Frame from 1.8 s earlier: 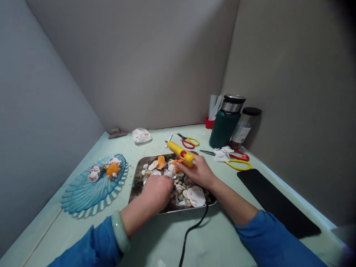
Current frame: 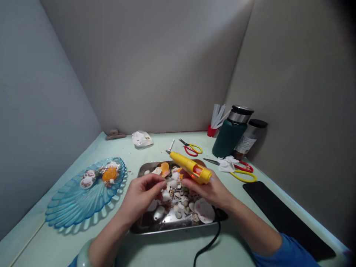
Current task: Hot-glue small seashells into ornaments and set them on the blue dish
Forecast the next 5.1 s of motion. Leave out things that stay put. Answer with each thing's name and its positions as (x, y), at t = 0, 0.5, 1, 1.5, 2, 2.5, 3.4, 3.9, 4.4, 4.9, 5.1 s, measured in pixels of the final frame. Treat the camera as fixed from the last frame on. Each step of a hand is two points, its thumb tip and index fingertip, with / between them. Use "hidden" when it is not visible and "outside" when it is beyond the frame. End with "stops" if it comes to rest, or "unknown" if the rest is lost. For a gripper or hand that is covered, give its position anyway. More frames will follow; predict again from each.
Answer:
yellow hot glue gun: (191, 168) (186, 178) (182, 189) (184, 191) (183, 188) (181, 189) (182, 187) (180, 196) (180, 195) (179, 197) (180, 194)
small metal hair clip: (166, 180) (156, 169) (155, 171) stops
left hand: (168, 183)/(167, 184) (152, 173)/(155, 172) (150, 176)/(154, 173) (146, 179)/(154, 173) (147, 179)/(156, 174) (147, 181)/(157, 175) (154, 172)/(154, 174) stops
right hand: (183, 180)/(182, 174) (181, 187)/(178, 181) (181, 196)/(179, 193) (182, 198)/(180, 194) (182, 194)/(184, 195) (185, 196)/(186, 196) (182, 192)/(178, 186) (179, 201)/(177, 188) (178, 201)/(176, 186) (176, 204)/(175, 189) (178, 198)/(176, 185)

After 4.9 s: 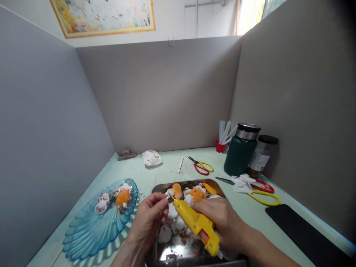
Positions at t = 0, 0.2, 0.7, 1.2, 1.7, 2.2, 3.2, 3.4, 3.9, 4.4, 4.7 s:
right hand: (194, 233)/(191, 214) (196, 226)/(192, 209) (194, 235)/(191, 215) (197, 231)/(192, 213) (195, 232)/(192, 213) (196, 233)/(192, 215) (195, 238)/(192, 216) (195, 231)/(192, 212) (195, 233)/(192, 214) (196, 228)/(192, 212) (196, 227)/(194, 215)

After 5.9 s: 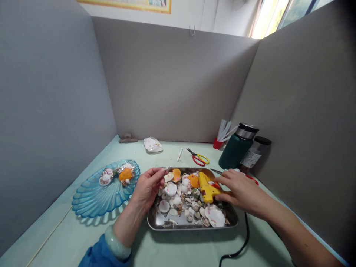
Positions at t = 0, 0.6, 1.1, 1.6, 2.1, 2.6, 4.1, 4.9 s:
small metal hair clip: (166, 170) (168, 171) (171, 174) (172, 174) (173, 174) (172, 174) (167, 169) (165, 171)
small brown speckled seashell: hidden hidden (186, 177) (183, 169) (174, 168) (173, 169) (169, 167) (166, 169)
left hand: (165, 170)/(164, 171) (167, 172)/(166, 173) (171, 174)/(169, 176) (171, 174)/(170, 177) (172, 175)/(170, 178) (171, 175)/(170, 177) (167, 170)/(165, 172) (165, 171)/(163, 174)
right hand: (213, 193)/(212, 184) (181, 207)/(179, 206) (188, 179)/(185, 176) (185, 170)/(185, 168) (180, 170)/(178, 171) (178, 172)/(175, 172) (182, 191)/(183, 192) (169, 188)/(161, 187)

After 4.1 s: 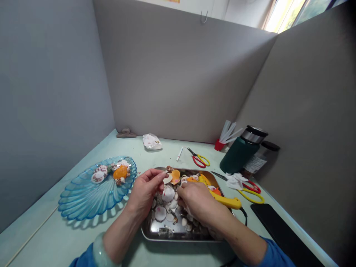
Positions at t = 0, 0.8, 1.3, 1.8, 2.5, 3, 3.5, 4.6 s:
small metal hair clip: (167, 172) (164, 174) (166, 174) (171, 180) stops
small brown speckled seashell: (169, 169) (165, 171) (168, 169) (174, 174) (176, 174) (176, 174) (177, 177) (177, 178)
small tan patterned seashell: hidden (161, 193) (164, 187) (172, 178) stops
left hand: (166, 174)/(164, 175) (164, 174)/(162, 177) (165, 174)/(163, 176) (171, 177)/(169, 181) (171, 179)/(171, 181) (172, 181)/(172, 181) (172, 186)/(169, 188) (173, 185)/(169, 179)
right hand: (181, 196)/(181, 197) (167, 195)/(158, 193) (171, 192)/(164, 190) (181, 184)/(174, 179) (183, 186)/(175, 181) (183, 187)/(175, 181) (185, 191)/(177, 186) (185, 190)/(179, 185)

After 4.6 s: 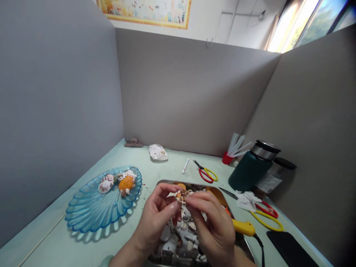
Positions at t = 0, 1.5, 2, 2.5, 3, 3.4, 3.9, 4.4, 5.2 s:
small metal hair clip: (177, 195) (177, 194) (179, 195) (181, 196) (181, 197) (182, 198) (183, 200) (184, 195) (180, 191)
small brown speckled seashell: (184, 194) (181, 194) (184, 195) (185, 192) (185, 196) (186, 199) (185, 202) (188, 194) (184, 191)
left hand: (179, 202)/(175, 194) (173, 193)/(178, 190) (178, 196)/(179, 196) (180, 197)/(180, 198) (178, 194)/(182, 194) (180, 201)/(181, 197) (182, 200)/(182, 197) (184, 201)/(181, 199) (180, 195)/(176, 196)
right hand: (193, 208)/(186, 203) (188, 201)/(185, 195) (189, 201)/(184, 201) (185, 195)/(185, 200) (186, 196)/(185, 201) (187, 199)/(183, 202) (187, 201)/(183, 205) (185, 193)/(186, 199) (186, 192)/(187, 196)

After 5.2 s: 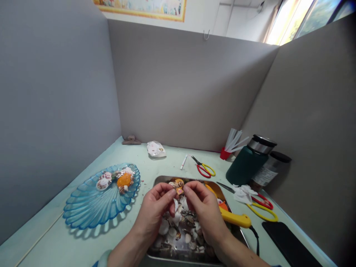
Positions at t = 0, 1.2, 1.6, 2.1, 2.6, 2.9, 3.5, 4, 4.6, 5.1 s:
left hand: (177, 190)/(174, 191) (175, 189)/(173, 190) (176, 190)/(174, 191) (175, 189)/(173, 191) (174, 189)/(174, 192) (174, 188)/(174, 192) (183, 196)/(178, 195) (177, 190)/(176, 192) (179, 193)/(176, 193) (180, 193)/(177, 193)

